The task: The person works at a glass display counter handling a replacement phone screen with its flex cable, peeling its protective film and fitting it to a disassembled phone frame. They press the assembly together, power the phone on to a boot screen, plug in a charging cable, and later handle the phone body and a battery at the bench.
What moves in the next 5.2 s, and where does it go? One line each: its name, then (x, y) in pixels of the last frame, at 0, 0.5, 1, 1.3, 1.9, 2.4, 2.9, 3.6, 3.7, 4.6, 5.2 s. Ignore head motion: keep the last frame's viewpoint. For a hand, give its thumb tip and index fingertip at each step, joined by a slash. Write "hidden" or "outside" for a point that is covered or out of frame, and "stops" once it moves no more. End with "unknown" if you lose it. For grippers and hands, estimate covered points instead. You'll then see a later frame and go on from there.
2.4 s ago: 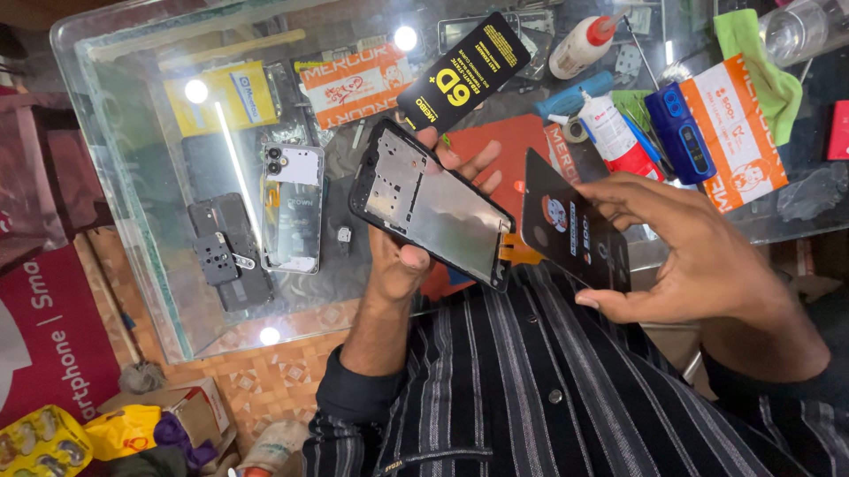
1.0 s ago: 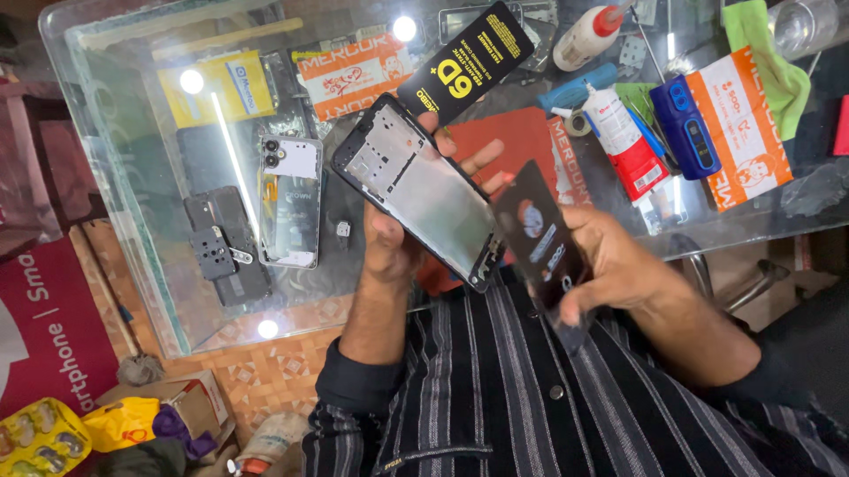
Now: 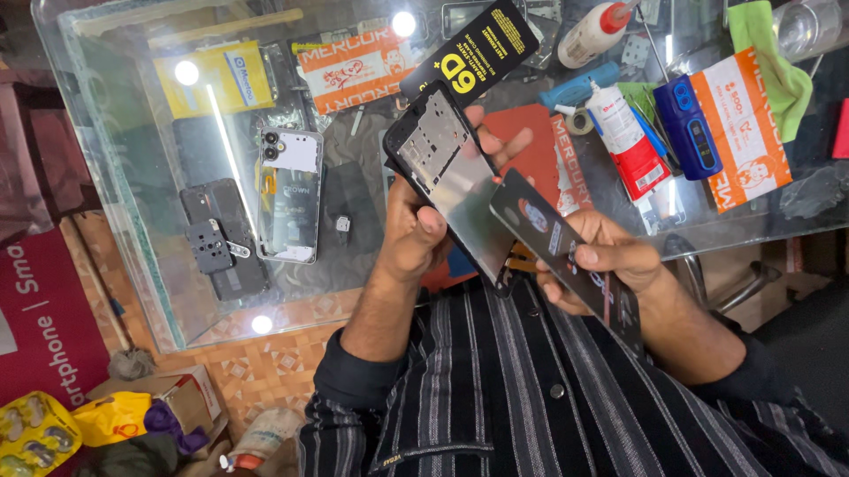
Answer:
disassembled phone frame with battery: (451, 183) (453, 179) (455, 176) (459, 182) (455, 179) (455, 188) (448, 177) (460, 170) stops
replacement screen with flex cable: (568, 260) (567, 263) (562, 263) (563, 247) (561, 244) (572, 246) (609, 163) hidden hidden hidden hidden
left hand: (430, 218)/(475, 115) (425, 223)/(470, 130) (442, 223)/(472, 119) (448, 224)/(475, 119) (443, 215)/(473, 117) (411, 208)/(469, 120) (377, 183)/(463, 108) (462, 183)/(412, 124) (462, 186)/(411, 125) (471, 197)/(413, 145) (467, 197)/(415, 148)
right hand: (587, 256)/(545, 269) (589, 262)/(543, 268) (583, 263)/(550, 273) (582, 246)/(542, 250) (579, 236)/(550, 248) (597, 243)/(558, 243) (616, 170)/(602, 148) (520, 186)/(519, 152) (524, 193)/(522, 159) (537, 229)/(539, 209) (542, 224)/(548, 212)

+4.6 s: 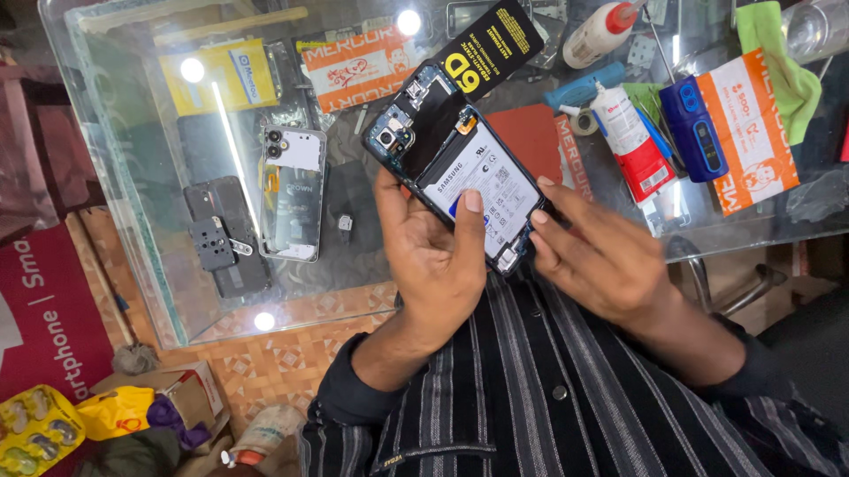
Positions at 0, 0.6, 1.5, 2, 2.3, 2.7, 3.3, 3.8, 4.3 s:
disassembled phone frame with battery: (459, 168) (458, 170) (474, 178) (441, 176) (402, 159) (402, 168) (428, 184) (422, 185) (430, 184)
replacement screen with flex cable: hidden hidden hidden (515, 186) (496, 186) (524, 160) (557, 247) (549, 247) (545, 236)
left hand: (473, 197)/(416, 145) (469, 197)/(417, 147) (495, 214)/(430, 158) (441, 173)/(409, 130) (436, 159)/(375, 118) (400, 179)/(398, 107) (416, 233)/(431, 109) (418, 243)/(426, 111) (442, 248)/(435, 115)
right hand: (539, 230)/(541, 210) (545, 225)/(551, 212) (552, 222)/(571, 208) (576, 169)/(571, 159) (497, 240)/(543, 178) (517, 214)/(565, 150) (564, 326)/(562, 211) (565, 321)/(557, 221) (564, 314)/(552, 213)

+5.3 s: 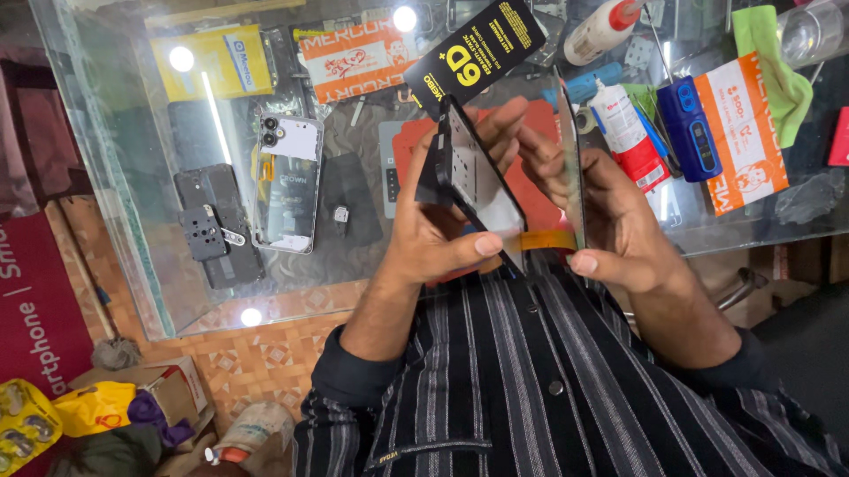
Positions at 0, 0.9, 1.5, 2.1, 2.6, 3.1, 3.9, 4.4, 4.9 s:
disassembled phone frame with battery: (475, 179) (491, 175) (502, 181) (466, 191) (498, 139) (479, 159) (473, 189) (466, 235) (461, 260)
replacement screen with flex cable: (570, 170) (526, 172) (518, 180) (472, 181) (493, 122) (482, 148) (473, 178) (467, 224) (461, 249)
left hand: (498, 242)/(468, 118) (515, 237)/(487, 119) (523, 253)/(511, 144) (441, 183)/(482, 110) (433, 160)/(447, 121) (492, 179)/(462, 116) (496, 227)/(505, 160) (500, 265)/(546, 218) (500, 285)/(554, 248)
right hand: (574, 262)/(548, 171) (531, 264)/(521, 163) (516, 282)/(530, 170) (529, 251)/(522, 230) (557, 209)/(559, 178) (553, 223)/(537, 186) (550, 241)/(540, 221) (559, 270)/(557, 242) (557, 276)/(565, 248)

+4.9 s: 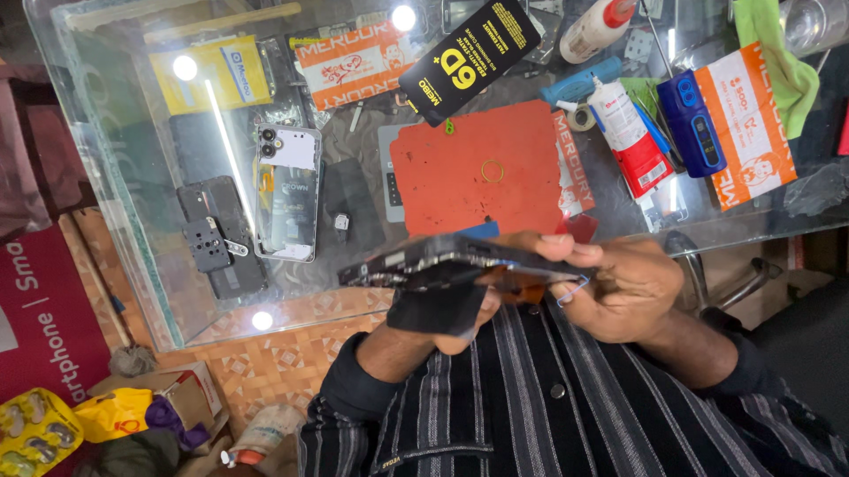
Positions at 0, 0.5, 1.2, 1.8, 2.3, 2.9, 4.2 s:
disassembled phone frame with battery: (462, 265) (446, 334) (446, 322) (478, 331) (483, 343) stops
replacement screen with flex cable: (462, 254) (446, 319) (446, 312) (475, 317) (480, 328) stops
left hand: (500, 291)/(555, 251) (435, 286)/(545, 310) (434, 292)/(553, 292) (396, 340)/(437, 313) (405, 347)/(452, 318) stops
right hand: (560, 278)/(567, 249) (561, 298)/(562, 277) (562, 291)/(564, 264) (577, 275)/(587, 243) (574, 290)/(589, 253) (576, 305)/(591, 265) (571, 286)/(588, 264)

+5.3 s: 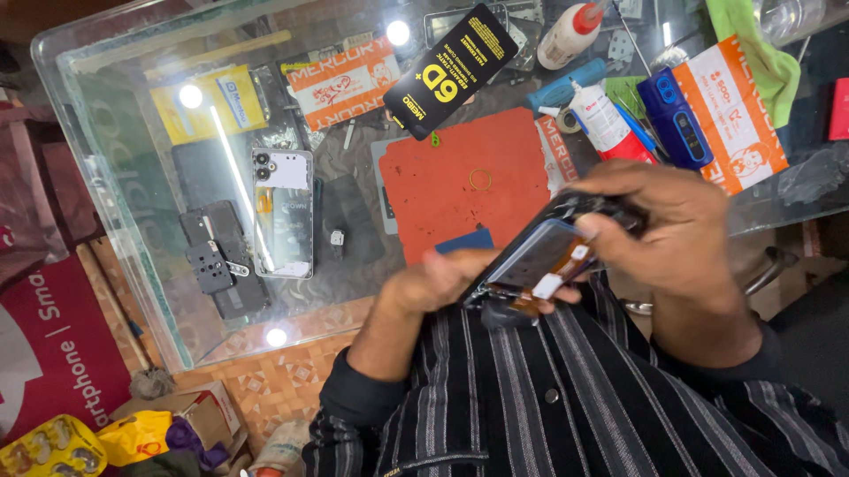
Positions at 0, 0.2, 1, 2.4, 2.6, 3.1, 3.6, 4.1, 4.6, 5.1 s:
disassembled phone frame with battery: (547, 256) (554, 272) (565, 316) (544, 268) (500, 241) (480, 195) (520, 219) (526, 222) stops
replacement screen with flex cable: (547, 246) (557, 261) (565, 308) (543, 260) (505, 244) (483, 199) (520, 223) stops
left hand: (429, 260)/(557, 269) (519, 296)/(559, 280) (541, 347)/(567, 303) (496, 265)/(557, 258) (348, 192)/(492, 222) (481, 208)/(471, 170) (520, 234)/(509, 183) (527, 237)/(520, 191) stops
right hand: (586, 219)/(583, 190) (570, 262)/(563, 224) (589, 316)/(579, 272) (568, 244)/(559, 197) (567, 210)/(558, 159) (535, 226)/(540, 201) (533, 206)/(531, 169) (542, 209)/(540, 170) (546, 208)/(542, 170) (546, 201)/(537, 157)

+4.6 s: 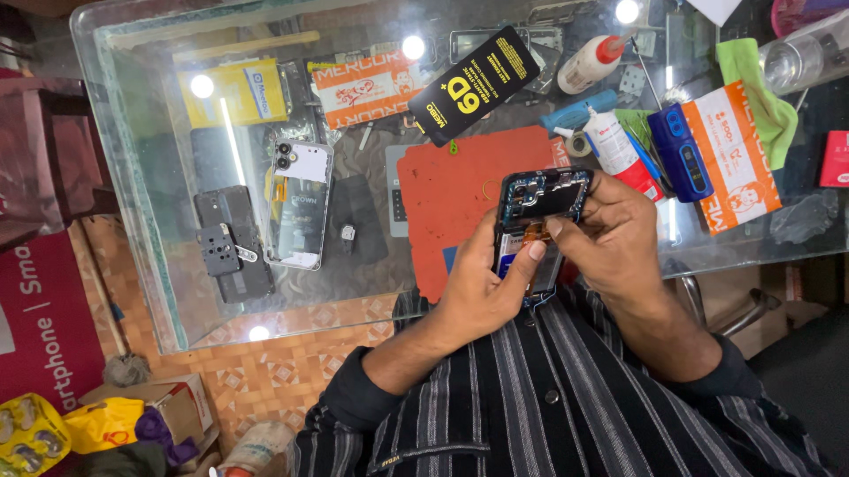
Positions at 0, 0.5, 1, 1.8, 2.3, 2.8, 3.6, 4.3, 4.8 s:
disassembled phone frame with battery: (536, 232) (534, 234) (536, 238) (536, 233) (541, 237) (543, 228) (532, 230) (494, 193) (485, 191)
replacement screen with flex cable: (536, 233) (534, 236) (536, 240) (536, 234) (541, 238) (543, 228) (532, 230) (496, 195) (488, 187)
left hand: (539, 247)/(532, 207) (534, 246)/(529, 207) (536, 247)/(537, 205) (537, 247)/(529, 209) (539, 252)/(533, 221) (537, 249)/(531, 212) (527, 241)/(522, 205) (411, 184)/(490, 149) (465, 170)/(463, 138)
right hand: (552, 222)/(551, 187) (554, 216)/(549, 173) (551, 198)/(565, 194) (552, 225)/(548, 190) (557, 227)/(556, 191) (543, 231)/(555, 202) (556, 218)/(554, 185) (522, 244)/(559, 157) (511, 228)/(507, 190)

